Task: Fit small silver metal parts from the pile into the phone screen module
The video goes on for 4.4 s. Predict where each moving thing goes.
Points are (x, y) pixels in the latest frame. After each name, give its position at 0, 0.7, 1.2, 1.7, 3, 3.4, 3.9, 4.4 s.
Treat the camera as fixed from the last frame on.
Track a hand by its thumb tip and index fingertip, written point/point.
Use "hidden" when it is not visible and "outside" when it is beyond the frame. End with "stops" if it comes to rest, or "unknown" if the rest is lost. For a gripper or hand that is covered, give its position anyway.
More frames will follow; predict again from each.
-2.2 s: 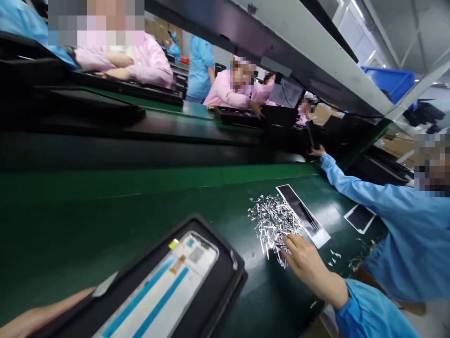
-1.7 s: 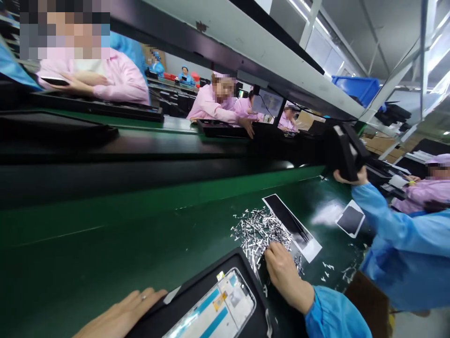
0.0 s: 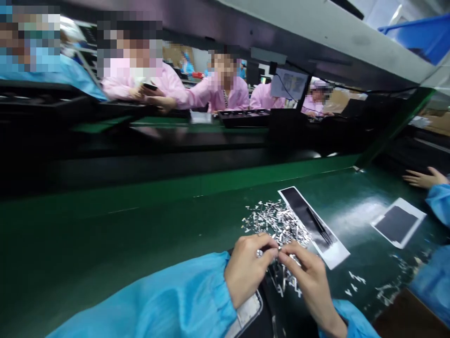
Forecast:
small silver metal strip: (277, 250) (273, 300) (237, 296) (210, 292) (226, 289) stops
left hand: (274, 248)/(280, 256) (277, 302)/(277, 319) unknown
right hand: (281, 255)/(278, 258) (278, 305)/(274, 320) (342, 264)/(346, 277) (314, 280)/(309, 276) outside/(228, 325) outside/(226, 323) outside/(227, 323) outside/(225, 322)

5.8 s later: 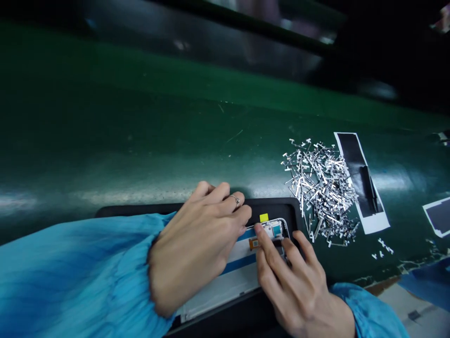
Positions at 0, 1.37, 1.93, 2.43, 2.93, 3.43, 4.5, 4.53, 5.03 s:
small silver metal strip: hidden hidden (358, 223) (355, 228) (357, 225) (359, 234) (293, 240) (279, 238) (262, 229)
right hand: (275, 279)/(255, 257) (326, 221)/(319, 221) (365, 223)/(358, 225) (369, 232)/(364, 233) (370, 236)/(366, 240) (379, 244)/(376, 250) (325, 262)/(315, 267) (318, 263)/(309, 266) (280, 272)/(266, 252)

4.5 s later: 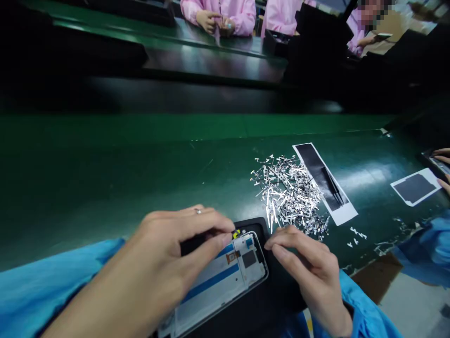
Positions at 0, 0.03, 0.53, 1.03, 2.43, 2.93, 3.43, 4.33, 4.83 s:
small silver metal strip: (236, 234) (231, 237) (237, 241) (237, 245) (233, 240) (237, 241) (239, 239) stops
left hand: (239, 230)/(244, 239) (234, 233)/(238, 243) (230, 234)/(234, 248) (231, 240)/(237, 254) (231, 238)/(232, 251) (225, 239)/(233, 245) (232, 236)/(235, 244) (223, 239)/(235, 239) (222, 242)/(238, 241)
right hand: (275, 250)/(266, 256) (273, 253)/(264, 257) (258, 278)/(244, 262) (258, 270)/(246, 258) (299, 239)/(290, 231) (254, 280)/(240, 260) (251, 281)/(239, 260) (253, 285)/(241, 269) (256, 282)/(243, 268)

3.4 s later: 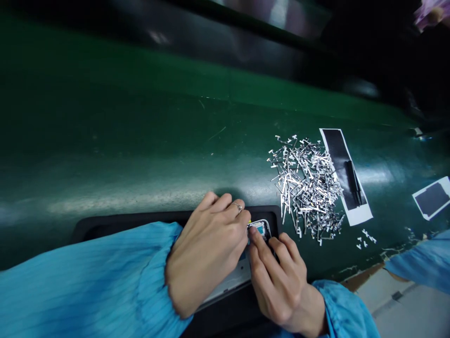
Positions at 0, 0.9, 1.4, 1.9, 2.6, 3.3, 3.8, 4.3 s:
small silver metal strip: (250, 225) (247, 227) (251, 225) (250, 227) (251, 226) (252, 228) (243, 229) (238, 228)
left hand: (242, 222)/(244, 231) (234, 225)/(245, 225) (232, 229)/(248, 227) (233, 228)/(248, 225) (234, 233)/(250, 226) (244, 237)/(252, 231) (237, 227)/(240, 243) (228, 221)/(226, 229)
right hand: (260, 273)/(246, 248) (261, 277)/(248, 256) (266, 276)/(250, 256) (263, 280)/(249, 258) (260, 274)/(248, 252) (262, 273)/(248, 249) (257, 273)/(244, 252) (256, 272)/(244, 253)

